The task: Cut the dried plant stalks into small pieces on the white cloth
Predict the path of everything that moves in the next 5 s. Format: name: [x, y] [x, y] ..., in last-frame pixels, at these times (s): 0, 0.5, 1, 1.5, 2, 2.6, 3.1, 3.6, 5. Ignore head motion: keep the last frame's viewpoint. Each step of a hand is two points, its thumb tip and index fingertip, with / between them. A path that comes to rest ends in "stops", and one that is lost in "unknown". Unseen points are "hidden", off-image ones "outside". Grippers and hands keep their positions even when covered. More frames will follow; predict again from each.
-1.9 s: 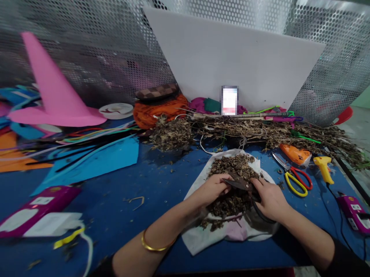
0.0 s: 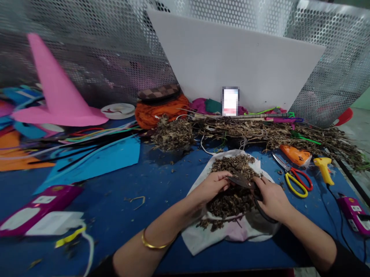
left hand: [235, 180]/[235, 185] [237, 182]/[235, 187] [237, 182]/[234, 188] [236, 184]/[233, 189] [235, 188]/[233, 190] [237, 187]/[233, 192] [237, 188]/[232, 191] [235, 190]/[232, 191] [238, 183]/[237, 182]

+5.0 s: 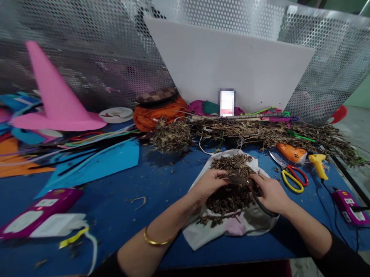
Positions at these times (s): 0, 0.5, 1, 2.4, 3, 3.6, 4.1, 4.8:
large dark metal scissors: [247, 183] [280, 154] [286, 154] [249, 185] stops
small bunch of dried plant stalks: [227, 180] [258, 188] [318, 249] [229, 184] stops
left hand: [236, 180]/[235, 180] [258, 190]/[255, 194] [325, 266]/[309, 243] [234, 181]/[233, 189] [231, 184]/[232, 187] [231, 183]/[233, 188] [232, 181]/[232, 188] [234, 181]/[233, 190]
right hand: [253, 193]/[250, 179] [276, 163]/[273, 156] [281, 158]/[277, 154] [257, 196]/[249, 183] [255, 196]/[249, 180] [256, 197]/[250, 183] [256, 194]/[250, 182] [256, 197]/[249, 185]

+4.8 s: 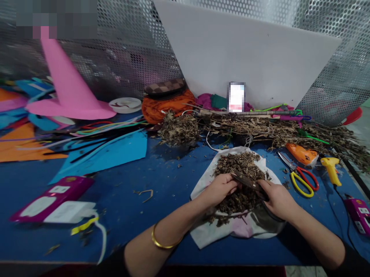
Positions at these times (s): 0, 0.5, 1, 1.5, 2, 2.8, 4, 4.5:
left hand: [241, 181]/[240, 189] [241, 181]/[243, 184] [240, 183]/[240, 185] [240, 181]/[239, 186] [241, 182]/[242, 181] [237, 180]/[238, 188] stops

